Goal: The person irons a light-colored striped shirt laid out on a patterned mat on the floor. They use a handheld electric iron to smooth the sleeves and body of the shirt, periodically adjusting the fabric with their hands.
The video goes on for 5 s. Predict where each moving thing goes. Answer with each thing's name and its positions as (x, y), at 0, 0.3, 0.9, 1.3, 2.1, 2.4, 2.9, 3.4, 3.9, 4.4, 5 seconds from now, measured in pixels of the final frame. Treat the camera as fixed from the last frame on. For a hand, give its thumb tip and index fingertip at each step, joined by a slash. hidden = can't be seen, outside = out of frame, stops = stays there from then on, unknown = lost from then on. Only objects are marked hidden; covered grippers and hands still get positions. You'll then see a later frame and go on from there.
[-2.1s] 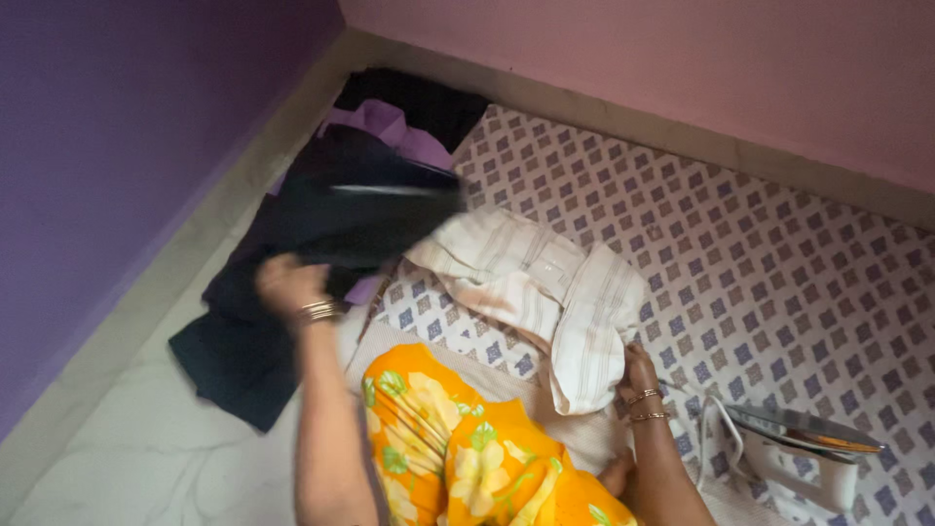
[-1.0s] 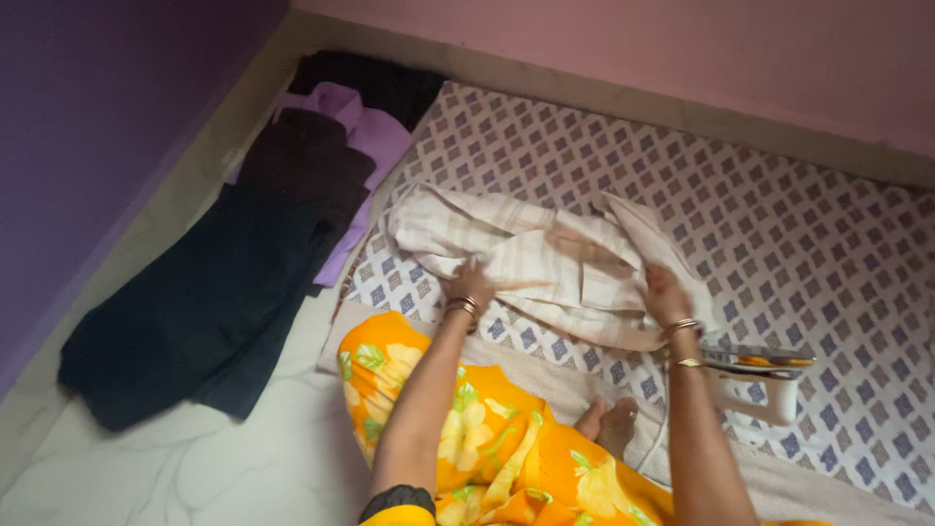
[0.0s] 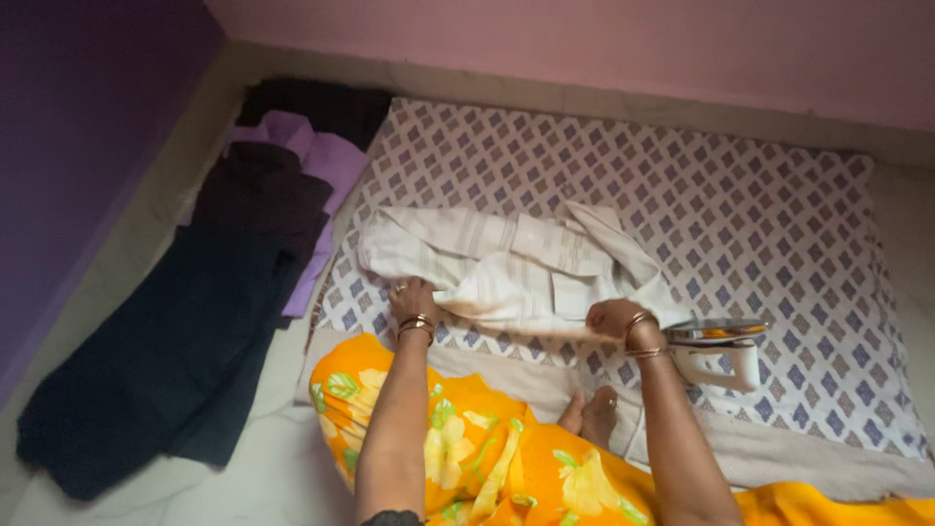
light striped shirt: (508, 270) (520, 264) (562, 217) (647, 203) (534, 223) (518, 228) (522, 224) (522, 234) (522, 222) (533, 236) (520, 236)
white electric iron: (716, 351) (716, 351) (716, 351) (716, 351) (716, 351) (716, 351) (716, 351) (716, 351) (716, 351) (716, 351) (695, 364)
left hand: (434, 303)/(432, 287) (424, 248)/(425, 237) (370, 206)/(377, 188) (325, 51)/(319, 27) (473, 308)/(470, 280) (483, 353)/(495, 311) (379, 279)/(378, 252) (387, 274)/(388, 261) (399, 286)/(408, 264) (484, 344)/(498, 338) (512, 348)/(512, 295)
right hand: (595, 325)/(588, 318) (575, 334)/(572, 301) (741, 167)/(739, 156) (750, 109)/(749, 97) (577, 361)/(578, 324) (568, 313)/(568, 288) (603, 319)/(591, 311) (543, 316)/(541, 292) (692, 220)/(696, 214) (779, 304)/(785, 296) (718, 400)/(715, 376)

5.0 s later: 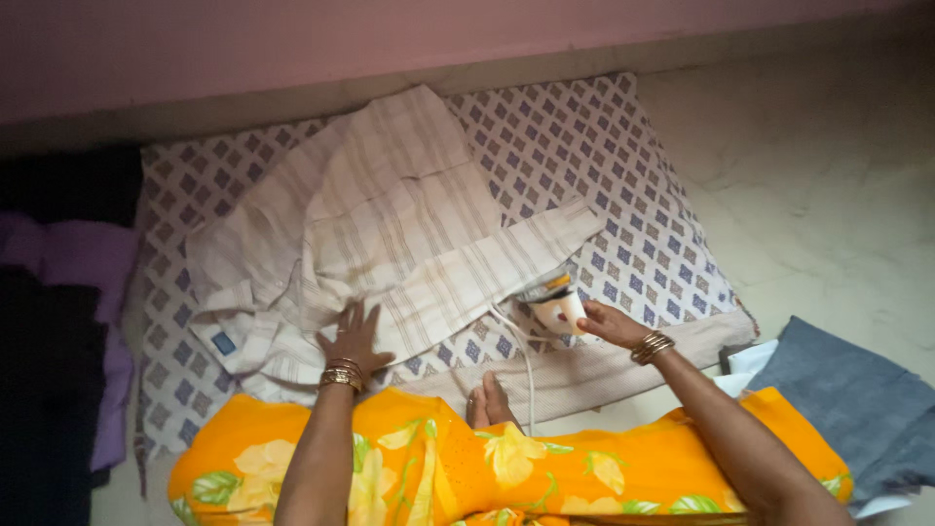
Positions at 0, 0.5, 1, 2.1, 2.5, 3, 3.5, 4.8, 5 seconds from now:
light striped shirt: (373, 241) (373, 241) (373, 241) (373, 241) (373, 241) (373, 241) (373, 241) (346, 235) (342, 230)
white electric iron: (552, 304) (537, 311) (545, 254) (603, 224) (605, 224) (595, 224) (572, 236) (547, 258) (547, 255)
left hand: (396, 353)/(379, 302) (406, 360)/(397, 302) (415, 354)/(398, 309) (396, 329)/(382, 299) (398, 329)/(385, 299) (400, 328)/(386, 299) (398, 331)/(383, 301) (360, 227)/(346, 217) (344, 272)/(332, 255)
right hand: (578, 326)/(571, 307) (541, 345)/(543, 318) (553, 280)/(564, 269) (622, 218)/(634, 196) (622, 219)/(634, 200) (615, 221)/(626, 199) (591, 229)/(596, 205) (567, 257)/(568, 232) (567, 256)/(569, 230)

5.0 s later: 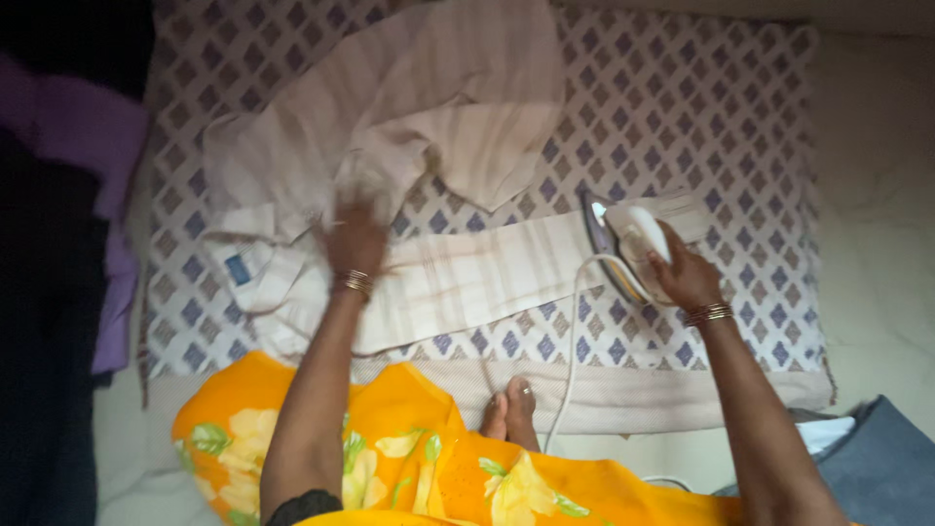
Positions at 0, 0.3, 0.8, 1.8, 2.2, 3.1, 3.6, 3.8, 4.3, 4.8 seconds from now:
light striped shirt: (387, 161) (374, 174) (385, 176) (393, 171) (368, 185) stops
white electric iron: (625, 248) (621, 248) (625, 246) (626, 253) (616, 246) (606, 253) (578, 250) (543, 285) (509, 285) (494, 269)
left hand: (381, 213)/(370, 189) (318, 224)/(304, 219) (293, 265)/(291, 265) (373, 151)/(368, 147) (379, 261)/(352, 226) (413, 301)/(409, 264) (409, 299)/(402, 262) (410, 297)/(401, 261) (405, 289)/(390, 255) (403, 284)/(384, 250)
right hand: (650, 257)/(662, 223) (645, 255)/(654, 221) (648, 253)/(657, 220) (649, 259)/(658, 226) (641, 249)/(652, 217) (626, 252)/(642, 220) (594, 252)/(603, 219) (568, 286)/(568, 252) (534, 285)/(531, 249) (517, 265)/(517, 232)

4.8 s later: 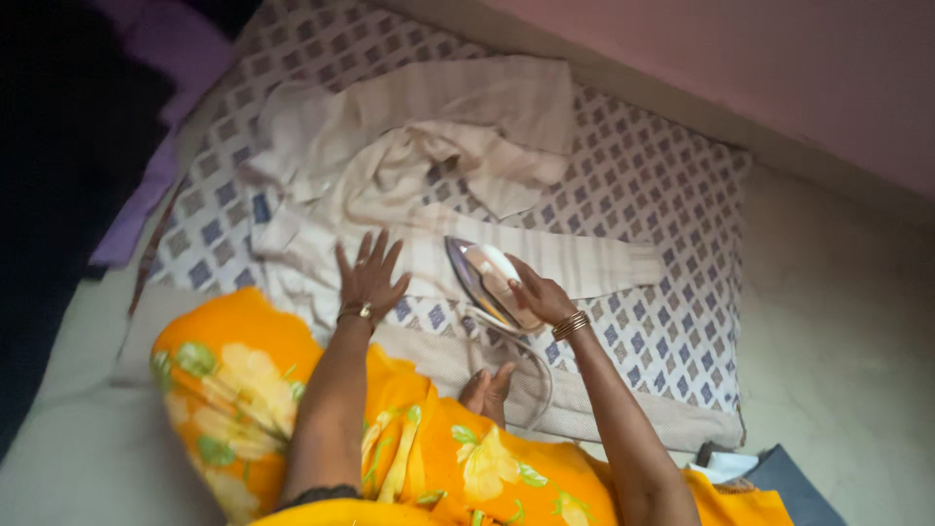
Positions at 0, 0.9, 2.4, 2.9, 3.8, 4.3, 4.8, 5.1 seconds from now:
white electric iron: (491, 283) (512, 283) (493, 243) (493, 256) (450, 285) (499, 272) (487, 234) (520, 264)
left hand: (407, 278)/(397, 242) (424, 296)/(422, 258) (438, 302)/(439, 264) (423, 289)/(418, 254) (391, 276)/(394, 243) (441, 268)/(444, 239) (452, 273)/(451, 242) (448, 274)/(448, 245)
right hand: (516, 282)/(519, 254) (649, 274)/(652, 297) (504, 244)/(510, 211) (504, 253)/(511, 221) (461, 288)/(450, 257) (508, 274)/(520, 236) (495, 234)/(514, 197) (527, 253)/(554, 226)

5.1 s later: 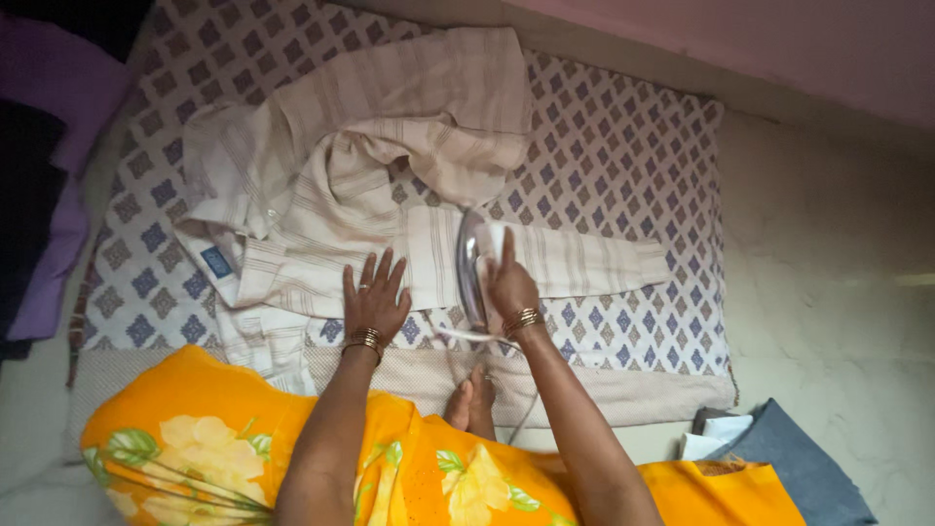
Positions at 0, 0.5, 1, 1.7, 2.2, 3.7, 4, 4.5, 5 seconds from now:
white electric iron: (481, 267) (533, 259) (564, 257) (604, 265) (624, 268) (615, 269) (603, 284) (602, 257) (580, 273)
right hand: (486, 257)/(511, 223) (544, 252)/(571, 232) (578, 248)/(608, 231) (616, 257)/(647, 252) (638, 260)/(671, 258) (622, 271)/(648, 258) (611, 279)/(638, 262) (612, 254)/(631, 242) (590, 274)/(601, 258)

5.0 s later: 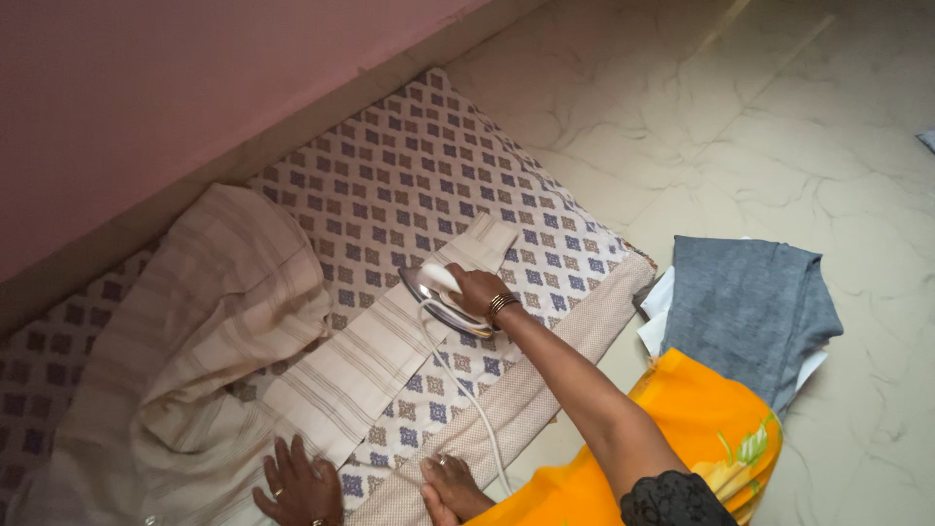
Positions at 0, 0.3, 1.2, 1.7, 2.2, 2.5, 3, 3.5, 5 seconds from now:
white electric iron: (443, 298) (424, 281) (412, 290) (414, 347) (391, 337) (395, 381) (339, 376) (353, 400) (356, 407)
left hand: (318, 463)/(294, 438) (313, 469)/(291, 446) (324, 460)/(297, 438) (325, 457)/(302, 436) (325, 464)/(300, 441) (327, 461)/(302, 440) (329, 461)/(305, 439) (310, 476)/(275, 456) (310, 451)/(283, 434)
right hand: (450, 293)/(448, 270) (434, 272)/(431, 254) (421, 282)/(415, 258) (425, 339)/(411, 316) (401, 331)/(387, 306) (404, 372)/(388, 352) (345, 363)/(315, 340) (361, 388)/(335, 370) (354, 402)/(343, 370)

